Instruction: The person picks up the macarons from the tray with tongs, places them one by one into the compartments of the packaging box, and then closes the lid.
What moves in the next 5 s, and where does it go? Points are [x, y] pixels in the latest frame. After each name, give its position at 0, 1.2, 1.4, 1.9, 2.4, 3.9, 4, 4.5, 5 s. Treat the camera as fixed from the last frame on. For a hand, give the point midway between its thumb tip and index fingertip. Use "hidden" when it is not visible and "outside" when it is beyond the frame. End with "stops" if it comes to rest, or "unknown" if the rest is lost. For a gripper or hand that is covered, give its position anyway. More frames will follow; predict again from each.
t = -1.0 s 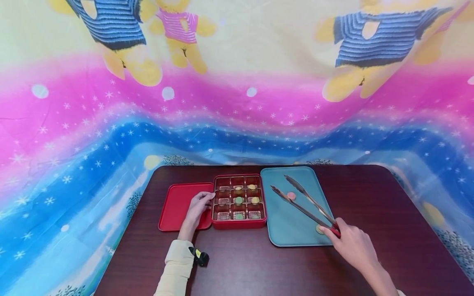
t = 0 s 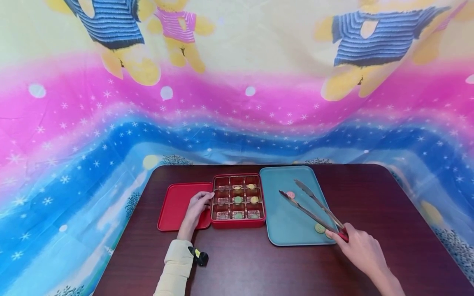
metal tongs with red handles: [327, 219] [329, 222] [328, 223] [328, 223] [329, 223] [353, 236] [354, 237] [357, 242] [355, 237]
right hand: [341, 239] [342, 242] [342, 242] [342, 242] [340, 242] [360, 248] [362, 248] [366, 253] [365, 251]

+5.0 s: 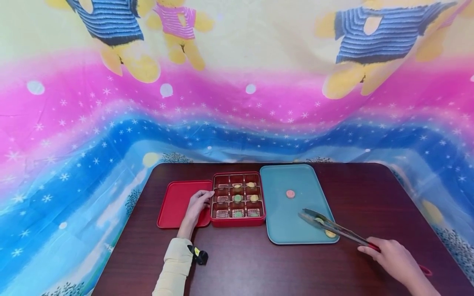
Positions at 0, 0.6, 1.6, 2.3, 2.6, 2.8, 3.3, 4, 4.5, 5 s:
metal tongs with red handles: [355, 237] [346, 226] [333, 212] [320, 201] [312, 195] [306, 191] [287, 183] [263, 184] [253, 186] [247, 188]
green macaron: [319, 220] [314, 207] [304, 192] [290, 181] [283, 177] [277, 174] [259, 170] [237, 174] [231, 176] [225, 178]
right hand: [365, 251] [360, 242] [346, 228] [328, 213] [322, 208] [316, 204] [297, 195] [273, 193] [263, 194] [257, 197]

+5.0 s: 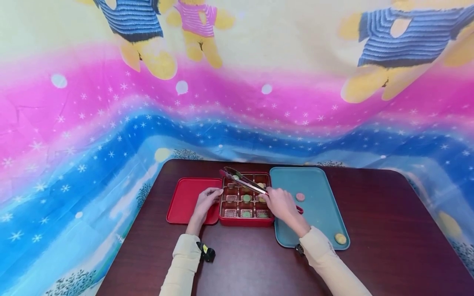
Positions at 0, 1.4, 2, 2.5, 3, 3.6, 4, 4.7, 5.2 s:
metal tongs with red handles: [258, 188] [310, 189] [321, 200] [330, 210] [336, 216] [340, 222] [341, 223] [344, 226] [346, 227]
right hand: [267, 198] [319, 203] [331, 216] [340, 225] [346, 231] [350, 237] [352, 239] [354, 241] [356, 242]

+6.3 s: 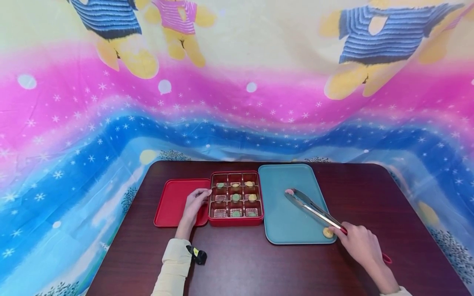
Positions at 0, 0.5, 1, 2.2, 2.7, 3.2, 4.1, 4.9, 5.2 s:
metal tongs with red handles: [331, 221] [331, 219] [328, 215] [317, 210] [309, 208] [299, 208] [277, 207] [268, 207] [265, 208]
pink macaron: [289, 192] [288, 190] [285, 186] [274, 180] [267, 179] [256, 180] [233, 186] [224, 190] [221, 192]
right hand: [341, 235] [341, 233] [339, 230] [329, 224] [321, 222] [310, 221] [288, 220] [277, 218] [274, 219]

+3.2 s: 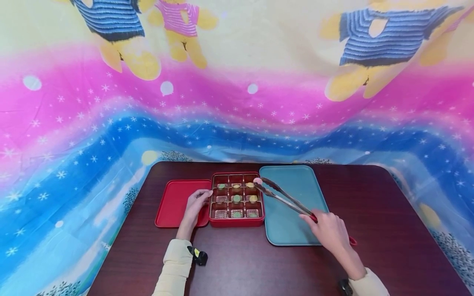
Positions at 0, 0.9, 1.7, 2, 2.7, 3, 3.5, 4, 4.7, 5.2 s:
metal tongs with red handles: [300, 209] [278, 208] [268, 208] [266, 209] [275, 205] [293, 205] [307, 210] [319, 212] [328, 216] [338, 222]
pink macaron: [257, 181] [234, 187] [225, 191] [222, 193] [220, 199] stops
right hand: [311, 223] [288, 221] [278, 219] [275, 220] [282, 217] [299, 217] [312, 220] [325, 225] [336, 229] [344, 234]

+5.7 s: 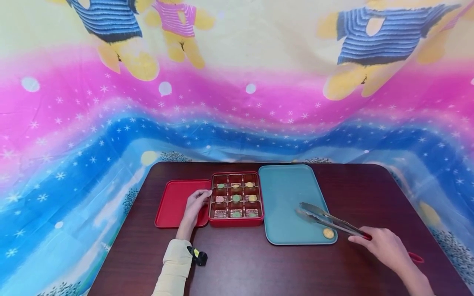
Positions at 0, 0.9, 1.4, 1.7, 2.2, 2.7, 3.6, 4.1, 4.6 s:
metal tongs with red handles: [352, 229] [370, 241] [369, 238] [363, 233] [348, 227] [338, 220] [324, 209] [315, 205] [307, 204]
yellow macaron: [328, 233] [328, 233] [327, 225] [323, 218] [313, 211] [305, 204] [290, 194] [283, 191] [274, 190]
right hand: [356, 240] [374, 250] [374, 246] [367, 241] [353, 238] [344, 231] [328, 218] [321, 215] [313, 213]

